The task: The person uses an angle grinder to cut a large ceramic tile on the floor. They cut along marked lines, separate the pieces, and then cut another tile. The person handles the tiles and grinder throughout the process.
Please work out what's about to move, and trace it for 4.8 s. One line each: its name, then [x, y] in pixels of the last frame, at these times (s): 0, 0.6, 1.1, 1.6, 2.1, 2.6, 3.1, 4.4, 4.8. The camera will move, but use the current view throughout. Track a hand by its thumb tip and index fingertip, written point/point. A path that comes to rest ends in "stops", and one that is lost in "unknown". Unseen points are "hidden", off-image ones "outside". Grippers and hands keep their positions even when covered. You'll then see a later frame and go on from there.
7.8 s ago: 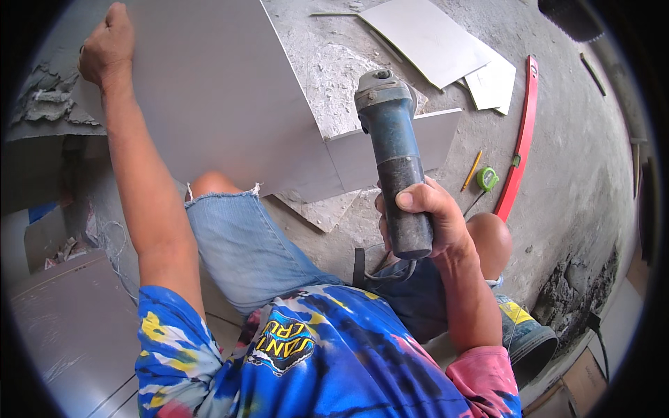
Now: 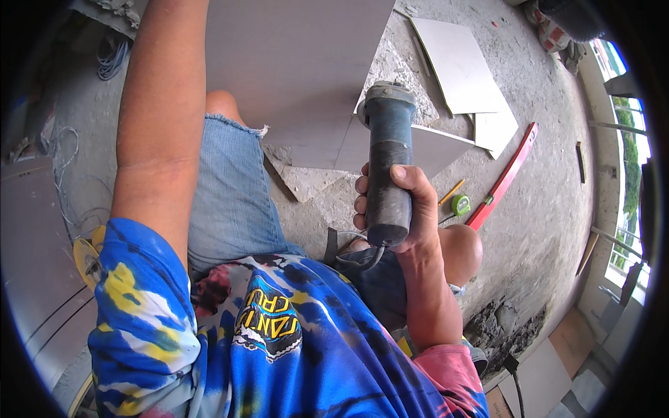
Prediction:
blue and black angle grinder: [389, 160] [398, 163] [467, 176] [498, 214] [502, 228] [499, 225] [496, 203] [486, 186] [486, 198]
large notched ceramic tile: hidden hidden [290, 74] [288, 64] [278, 77] [270, 111] [271, 124] [275, 117] [271, 111]
right hand: [399, 166]/[372, 169] [409, 165]/[380, 167] [466, 201]/[431, 177] [486, 256]/[452, 213] [491, 271]/[463, 223] [487, 267]/[465, 234] [481, 240]/[465, 213] [478, 219]/[452, 191] [478, 239]/[457, 202]

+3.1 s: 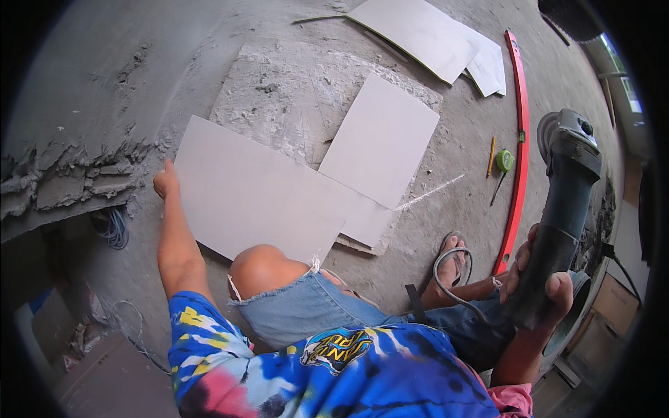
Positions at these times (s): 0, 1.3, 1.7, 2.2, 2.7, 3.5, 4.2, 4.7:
blue and black angle grinder: [559, 214] [545, 199] [546, 202] [563, 225] [527, 211] [327, 39] [317, 35] [307, 40]
large notched ceramic tile: [293, 188] [295, 188] [291, 198] [272, 126] [212, 54] [238, 44] [248, 42] [250, 40]
left hand: [167, 159]/[167, 175] [267, 280]/[273, 258] [245, 278]/[255, 256] [148, 208]/[150, 187] [124, 54]/[117, 47] [110, 31]/[97, 21] [112, 24]/[96, 18] [111, 24]/[97, 15]
right hand: [556, 277]/[532, 226] [550, 252]/[513, 208] [552, 255]/[519, 210] [559, 299]/[528, 231] [526, 341]/[469, 201] [380, 45]/[331, 64] [353, 26]/[318, 58] [331, 33]/[312, 62]

